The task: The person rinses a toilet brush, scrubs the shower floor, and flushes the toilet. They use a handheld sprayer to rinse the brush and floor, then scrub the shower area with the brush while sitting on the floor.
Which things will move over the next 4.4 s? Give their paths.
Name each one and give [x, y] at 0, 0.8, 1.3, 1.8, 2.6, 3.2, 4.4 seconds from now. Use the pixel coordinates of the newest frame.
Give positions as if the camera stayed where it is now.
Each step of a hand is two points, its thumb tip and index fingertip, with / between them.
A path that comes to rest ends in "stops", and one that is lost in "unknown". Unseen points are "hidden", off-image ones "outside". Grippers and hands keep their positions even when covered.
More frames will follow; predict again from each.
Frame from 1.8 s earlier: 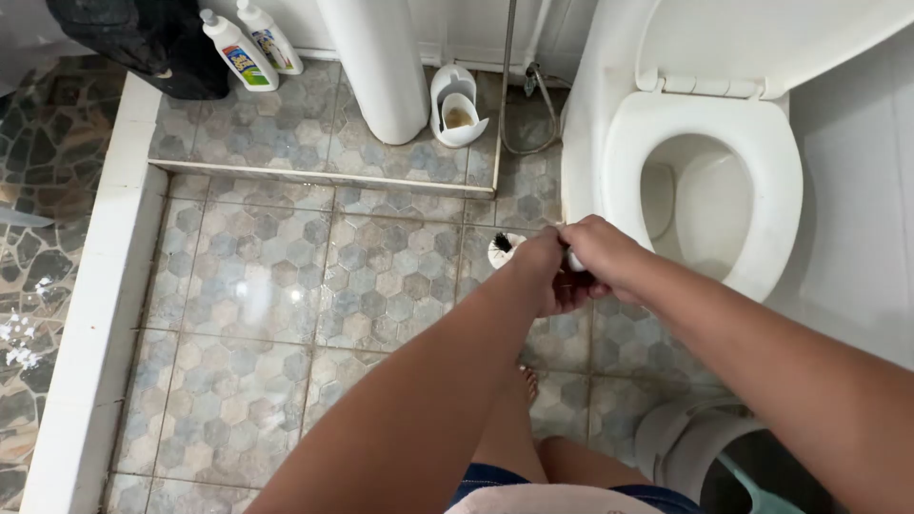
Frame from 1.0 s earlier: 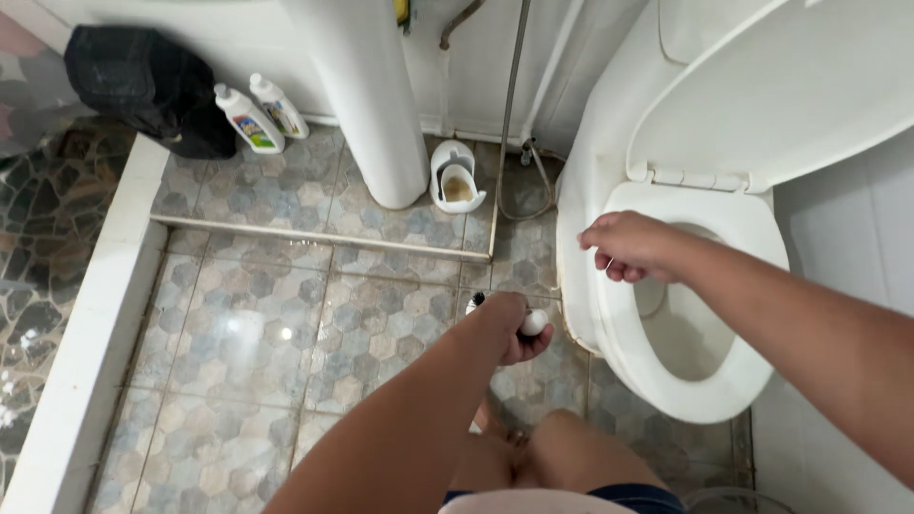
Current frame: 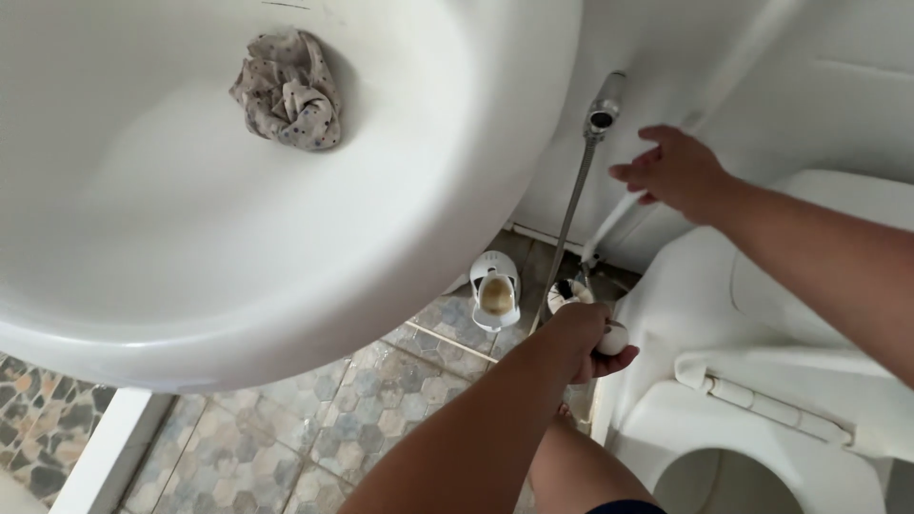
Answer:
white toilet brush: [578, 306] [550, 310] [511, 376] [453, 465] outside outside outside
chrome handheld sprayer: [603, 110] [611, 92] [640, 239] outside outside outside outside
left hand: [604, 312]/[609, 330] [582, 312]/[584, 327] [536, 394]/[539, 405] [466, 508]/[467, 512] outside outside outside
right hand: [614, 171]/[646, 138] [596, 96]/[630, 90] [624, 225]/[623, 230] outside outside outside outside

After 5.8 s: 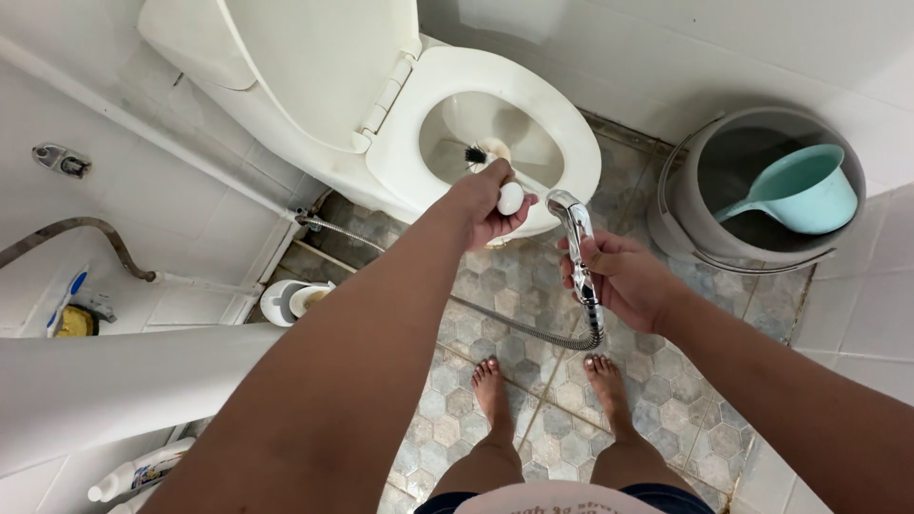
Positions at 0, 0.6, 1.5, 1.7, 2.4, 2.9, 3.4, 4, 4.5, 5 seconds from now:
left hand: [511, 173]/[511, 187] [502, 162]/[510, 174] [508, 208]/[491, 211] [488, 200]/[484, 207] [482, 205]/[478, 203] [481, 196]/[478, 196] [481, 196]/[474, 198] [475, 196]/[470, 197] [461, 189]/[464, 202] [474, 180]/[475, 194]
right hand: [579, 237]/[569, 247] [585, 227]/[574, 238] [584, 219]/[570, 229] [584, 218]/[571, 229] [578, 218]/[567, 232] [581, 216]/[568, 230] [579, 217]/[570, 232] [582, 225]/[576, 241] stops

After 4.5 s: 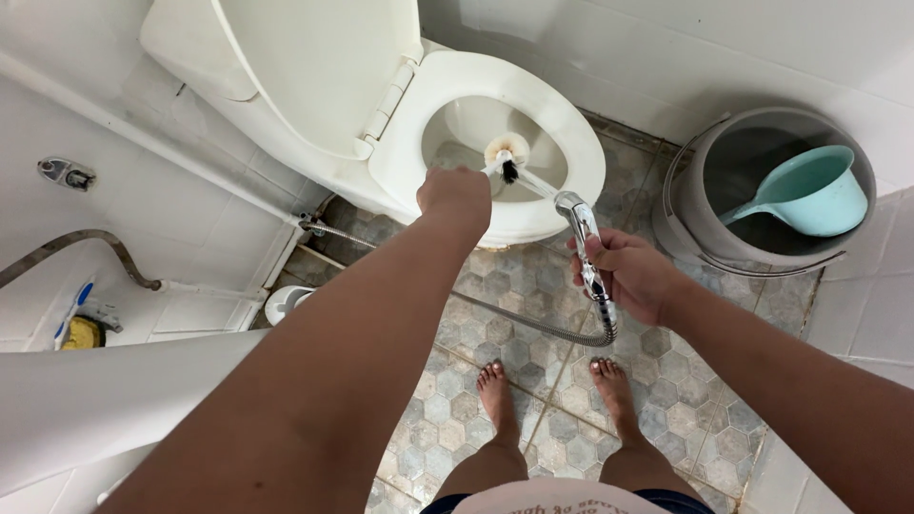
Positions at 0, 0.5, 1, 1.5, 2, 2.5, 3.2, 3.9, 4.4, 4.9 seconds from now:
white toilet brush: [493, 167] [498, 166] [480, 177] [446, 220] [412, 319] [402, 452] [329, 440] [291, 370] [333, 347] [359, 432]
chrome handheld sprayer: [590, 253] [589, 252] [595, 249] [589, 248] [578, 257] [530, 310] [450, 283] [400, 252] [392, 209] [392, 352]
left hand: [460, 201]/[463, 213] [473, 192]/[474, 206] [465, 208]/[462, 216] [443, 269]/[438, 258] [433, 377]/[421, 353] [438, 470]/[442, 465] [359, 453]/[366, 453] [317, 378]/[326, 381] [358, 346]/[366, 353] [388, 423]/[400, 422]
right hand: [586, 235]/[579, 249] [586, 233]/[579, 245] [595, 230]/[582, 243] [590, 232]/[573, 243] [569, 240]/[556, 254] [521, 306]/[515, 313] [437, 278]/[438, 286] [390, 251]/[393, 261] [382, 207]/[386, 219] [378, 357]/[399, 362]

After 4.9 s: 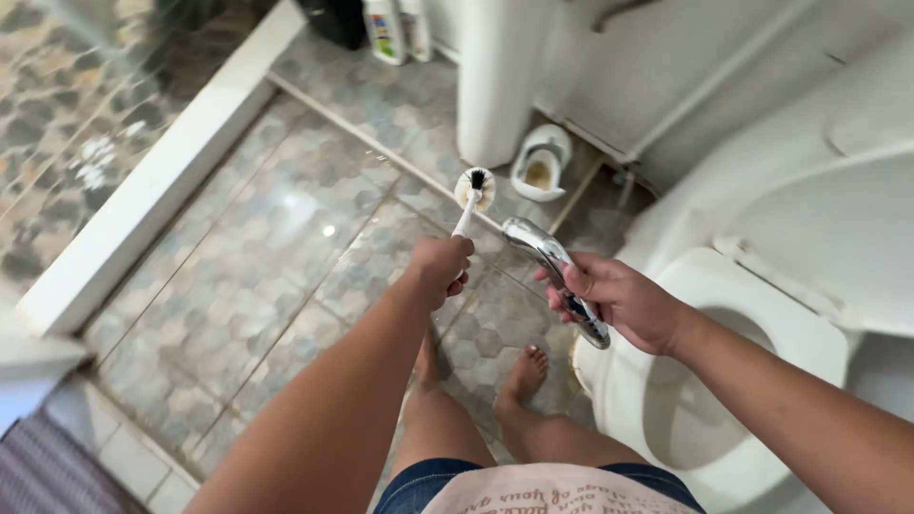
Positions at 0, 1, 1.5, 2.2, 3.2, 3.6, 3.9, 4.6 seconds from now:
white toilet brush: [464, 221] [59, 279] [45, 265] [35, 274] [50, 266] [50, 266] [46, 268] [39, 274]
chrome handheld sprayer: [560, 276] [150, 252] [136, 231] [156, 221] [173, 219] [175, 219] [167, 216] [153, 232]
left hand: [468, 250]/[465, 259] [89, 303]/[112, 312] [82, 283]/[105, 296] [75, 292]/[97, 304] [85, 286]/[107, 299] [90, 287]/[109, 300] [86, 288]/[105, 301] [79, 292]/[98, 306]
right hand: [561, 264]/[545, 279] [128, 241]/[160, 262] [116, 223]/[151, 247] [130, 210]/[166, 234] [147, 208]/[181, 233] [150, 206]/[185, 231] [142, 202]/[179, 226] [125, 220]/[161, 246]

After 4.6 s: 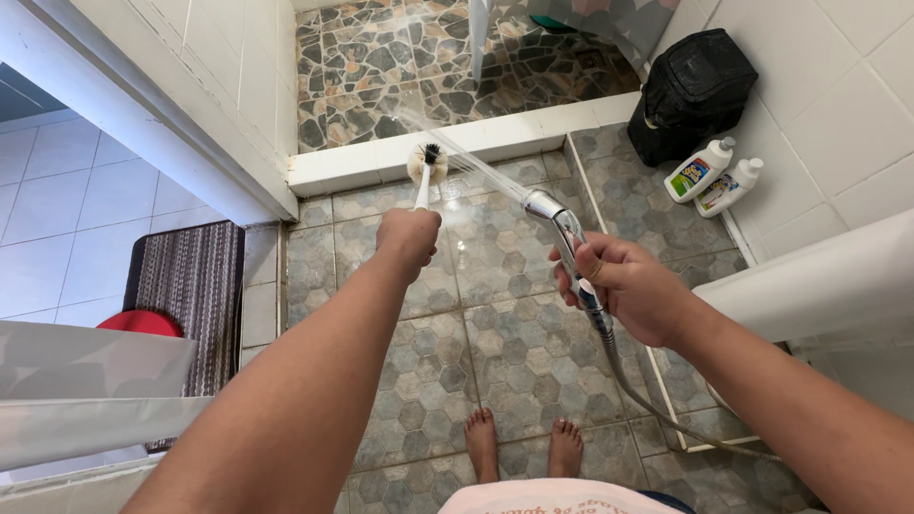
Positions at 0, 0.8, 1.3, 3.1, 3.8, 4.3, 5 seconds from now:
white toilet brush: [423, 194] [420, 195] [415, 196] [789, 364] outside outside outside
chrome handheld sprayer: [576, 256] [566, 244] [565, 241] hidden outside outside outside
left hand: [431, 223]/[427, 239] [429, 224]/[426, 240] [424, 224]/[420, 241] [796, 392]/[771, 404] outside outside outside
right hand: [573, 237]/[563, 264] [562, 229]/[554, 256] [564, 229]/[557, 256] outside outside outside outside

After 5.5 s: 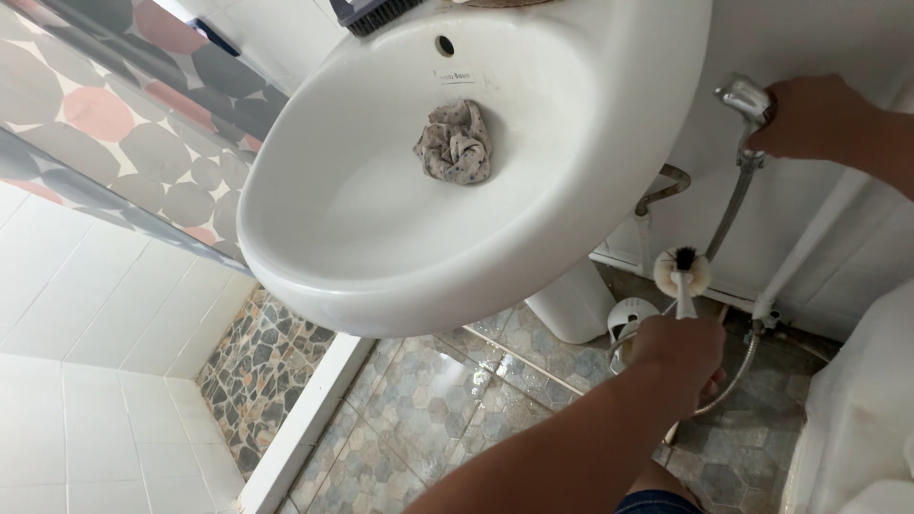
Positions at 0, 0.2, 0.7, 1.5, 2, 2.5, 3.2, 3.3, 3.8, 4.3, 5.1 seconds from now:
white toilet brush: [685, 301] [684, 299] [665, 293] [603, 373] [416, 499] outside [193, 450] [232, 413] [230, 371] [205, 354] [262, 363]
left hand: [717, 359]/[730, 359] [713, 354]/[727, 359] [670, 368]/[683, 360] [618, 412]/[630, 422] outside outside [189, 477]/[211, 477] [191, 454]/[218, 458] [199, 397]/[220, 393] [183, 368]/[206, 370] [256, 367]/[269, 365]
right hand: [744, 146]/[772, 142] [748, 143]/[767, 147] [757, 167]/[780, 138] [721, 315]/[742, 281] [468, 489]/[486, 473] outside [234, 448]/[254, 460] [247, 419]/[266, 427] [244, 376]/[254, 376] [214, 355]/[224, 357] [280, 364]/[287, 358]

